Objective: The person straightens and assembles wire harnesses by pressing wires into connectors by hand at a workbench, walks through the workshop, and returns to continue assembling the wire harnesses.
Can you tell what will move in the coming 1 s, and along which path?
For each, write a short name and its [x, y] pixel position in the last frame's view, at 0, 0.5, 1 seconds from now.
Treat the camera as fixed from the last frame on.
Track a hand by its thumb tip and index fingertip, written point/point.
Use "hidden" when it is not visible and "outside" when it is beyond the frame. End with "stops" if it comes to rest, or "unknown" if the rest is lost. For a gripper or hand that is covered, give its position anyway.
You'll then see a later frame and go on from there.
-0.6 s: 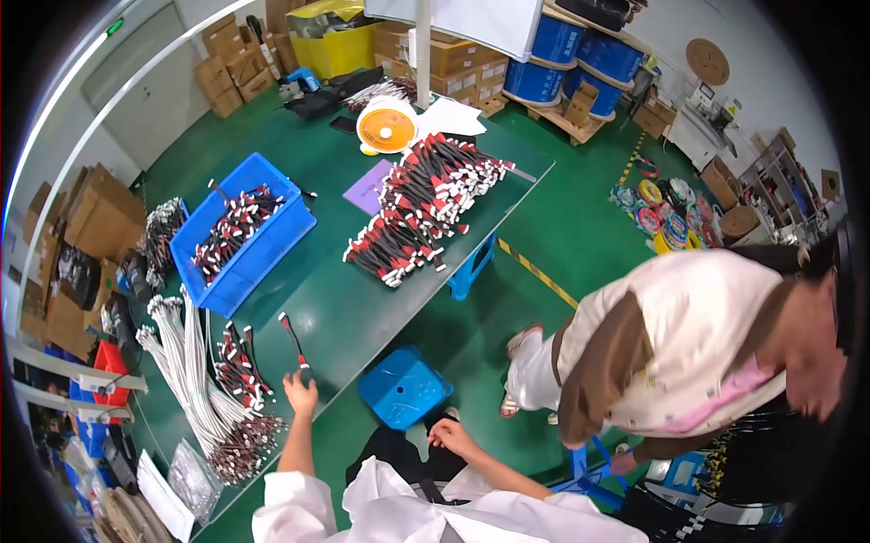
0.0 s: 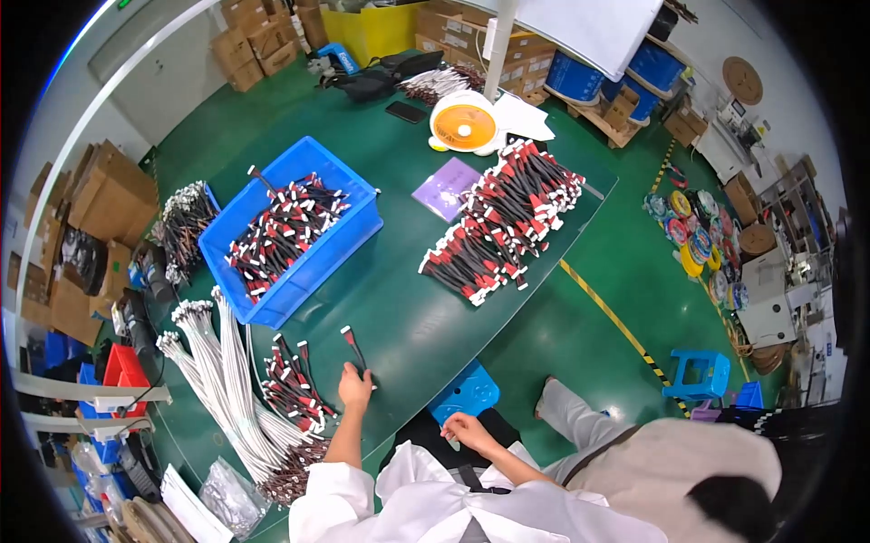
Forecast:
black and red wire harness with white connectors: [359, 356] [418, 336] [454, 381]
left hand: [372, 370]/[351, 368] [430, 373]/[433, 372] [421, 345]/[393, 295]
right hand: [450, 421]/[446, 426] [438, 316]/[421, 313] [451, 364]/[434, 393]

